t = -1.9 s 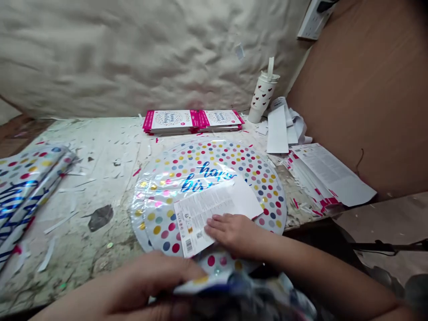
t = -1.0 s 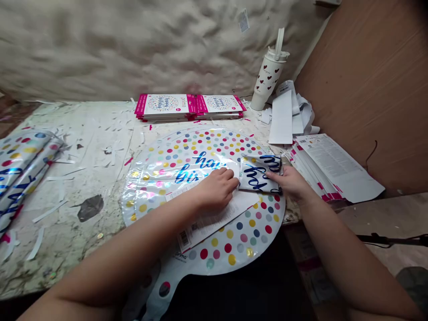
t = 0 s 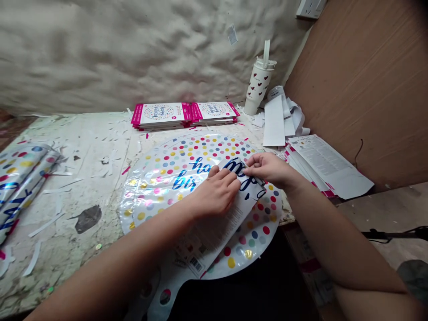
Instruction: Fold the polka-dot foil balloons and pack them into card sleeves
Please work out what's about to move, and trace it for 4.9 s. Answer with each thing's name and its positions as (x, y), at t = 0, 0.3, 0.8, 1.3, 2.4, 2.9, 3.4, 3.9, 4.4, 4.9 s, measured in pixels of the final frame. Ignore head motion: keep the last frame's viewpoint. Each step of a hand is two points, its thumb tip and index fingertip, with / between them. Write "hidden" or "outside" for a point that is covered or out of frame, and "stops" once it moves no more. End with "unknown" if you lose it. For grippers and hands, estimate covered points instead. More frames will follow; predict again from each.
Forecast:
folded polka-dot foil balloon: (241, 177) (232, 184) (217, 179) (196, 181) hidden hidden hidden hidden hidden hidden
white and pink card sleeve: (214, 223) (208, 223) (212, 195) (191, 176) (209, 237) (183, 211) (189, 213) (190, 193) (178, 198) (181, 202)
left hand: (236, 194)/(234, 194) (224, 191)/(223, 192) (190, 197)/(193, 182) (191, 198)/(173, 161) (196, 217)/(195, 238) (173, 211)/(177, 223) (172, 234)/(172, 213) (188, 220)/(197, 213) (181, 227)/(191, 230) (178, 216)/(184, 224)
right hand: (237, 177)/(241, 173) (236, 174)/(232, 166) (248, 176)/(241, 156) (214, 189)/(218, 166) (205, 207)/(201, 211) (266, 229)/(262, 221) (225, 209)/(210, 206) (213, 212)/(212, 209) (207, 225)/(196, 217) (196, 236)/(191, 217)

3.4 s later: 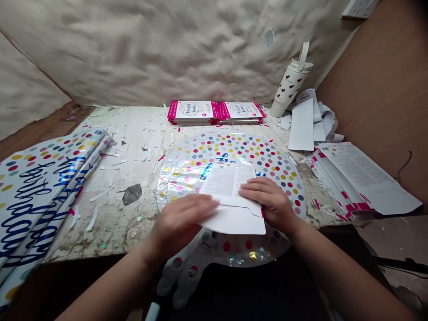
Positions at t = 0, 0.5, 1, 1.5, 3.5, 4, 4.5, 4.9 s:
white and pink card sleeve: (231, 196) (222, 182) (219, 183) (224, 186) (234, 107) (235, 105) (238, 108) (238, 108)
polka-dot birthday foil balloon: (237, 183) (237, 183) (237, 183) (237, 183) (237, 183) (237, 183) (237, 183) (235, 193)
left hand: (207, 215)/(211, 196) (216, 207)/(223, 203) (213, 211)/(221, 216) (211, 201)/(215, 209) (220, 187)/(224, 193) (221, 188)/(224, 195) (234, 269)/(241, 246) (238, 243)/(229, 243)
right hand: (255, 201)/(243, 195) (239, 204)/(237, 201) (237, 213)/(226, 205) (228, 221)/(223, 203) (241, 112)/(255, 109) (239, 123)/(239, 121) (273, 257)/(250, 237) (262, 265)/(248, 235)

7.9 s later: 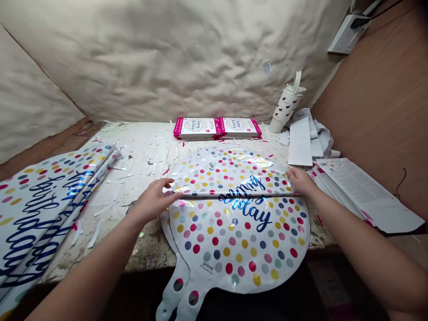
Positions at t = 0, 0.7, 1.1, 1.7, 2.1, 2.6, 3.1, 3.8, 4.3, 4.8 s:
polka-dot birthday foil balloon: (233, 177) (234, 176) (234, 179) (233, 180) (232, 182) (207, 171) (203, 176) (256, 118) (223, 211) (220, 211)
left hand: (182, 193)/(175, 185) (183, 189)/(182, 170) (187, 193)/(189, 182) (222, 218)/(223, 197) (250, 219)/(238, 194) unknown
right hand: (287, 172)/(287, 177) (287, 174)/(287, 178) (286, 175)/(286, 178) (229, 212)/(228, 189) (271, 207)/(278, 191) (192, 206)/(191, 184) (196, 209)/(190, 191) (275, 158)/(268, 144) (246, 234)/(232, 229) (243, 233)/(229, 228)

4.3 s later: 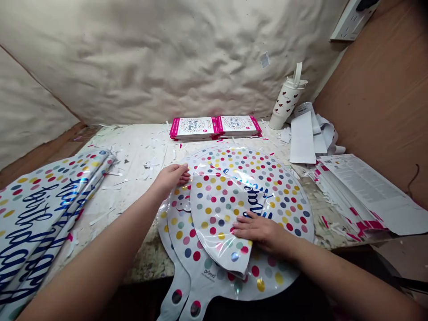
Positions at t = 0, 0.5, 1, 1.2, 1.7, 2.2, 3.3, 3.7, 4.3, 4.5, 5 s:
polka-dot birthday foil balloon: (224, 214) (223, 212) (227, 202) (228, 203) (237, 185) (220, 206) (226, 218) (217, 202) (218, 202) (225, 207) (231, 237)
left hand: (191, 164)/(191, 173) (204, 165)/(201, 160) (203, 203)/(211, 193) (230, 274)/(252, 264) (243, 215)/(250, 216) (190, 163)/(187, 158) (249, 206)/(253, 188) (188, 185)/(190, 172) (229, 236)/(226, 207) (221, 228)/(224, 204) (218, 243)/(235, 234)
right hand: (247, 240)/(232, 235) (244, 239)/(230, 234) (250, 237)/(232, 232) (249, 237)/(236, 231) (271, 172)/(265, 176) (252, 230)/(237, 226) (253, 239)/(240, 238) (250, 192)/(251, 200) (249, 216)/(238, 206) (248, 232)/(234, 223) (248, 238)/(233, 233)

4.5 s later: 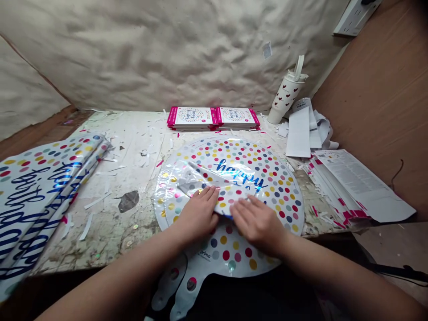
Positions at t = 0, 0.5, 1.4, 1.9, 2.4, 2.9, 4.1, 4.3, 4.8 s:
polka-dot birthday foil balloon: (221, 194) (226, 222) (219, 188) (252, 213) (255, 237) (244, 229) (269, 180) (273, 187) (265, 182)
white and pink card sleeve: (361, 185) (361, 185) (361, 185) (361, 185) (363, 179) (228, 189) (225, 212) (228, 214) (237, 215)
left hand: (216, 214)/(220, 192) (214, 227)/(229, 219) (194, 188)/(194, 194) (246, 222)/(249, 210) (245, 237)/(245, 245) (227, 226)/(226, 232) (247, 191)/(247, 191) (251, 196)/(248, 195) (257, 194)/(254, 195)
right hand: (242, 217)/(229, 209) (242, 223)/(228, 218) (215, 192)/(217, 176) (326, 167)/(337, 162) (335, 165)/(334, 165) (246, 221)/(228, 217) (273, 185)/(271, 182) (272, 190)/(268, 186) (261, 183)/(262, 178)

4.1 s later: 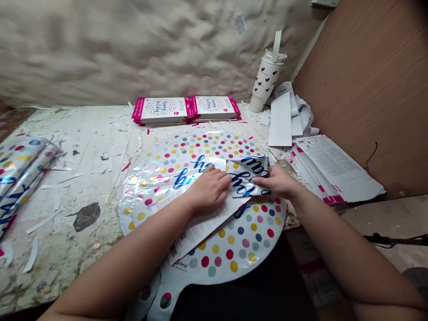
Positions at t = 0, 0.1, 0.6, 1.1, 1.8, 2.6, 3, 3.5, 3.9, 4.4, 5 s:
polka-dot birthday foil balloon: (249, 177) (252, 184) (243, 181) (228, 169) (195, 191) hidden hidden hidden hidden hidden hidden
white and pink card sleeve: (201, 218) (203, 220) (211, 223) (216, 168) (188, 198) (220, 238) (222, 239) (212, 216) (198, 201) (195, 197) (189, 185)
left hand: (225, 192)/(226, 190) (229, 197)/(227, 196) (233, 196)/(231, 195) (201, 183)/(205, 174) unknown
right hand: (253, 182)/(252, 178) (251, 188)/(248, 183) (237, 183)/(239, 176) (238, 188)/(231, 176) (222, 198)/(221, 169) (209, 205)/(205, 208) (211, 208)/(209, 212) (242, 202)/(244, 208) (227, 216)/(209, 200) (219, 230)/(206, 226) (210, 207)/(213, 207)

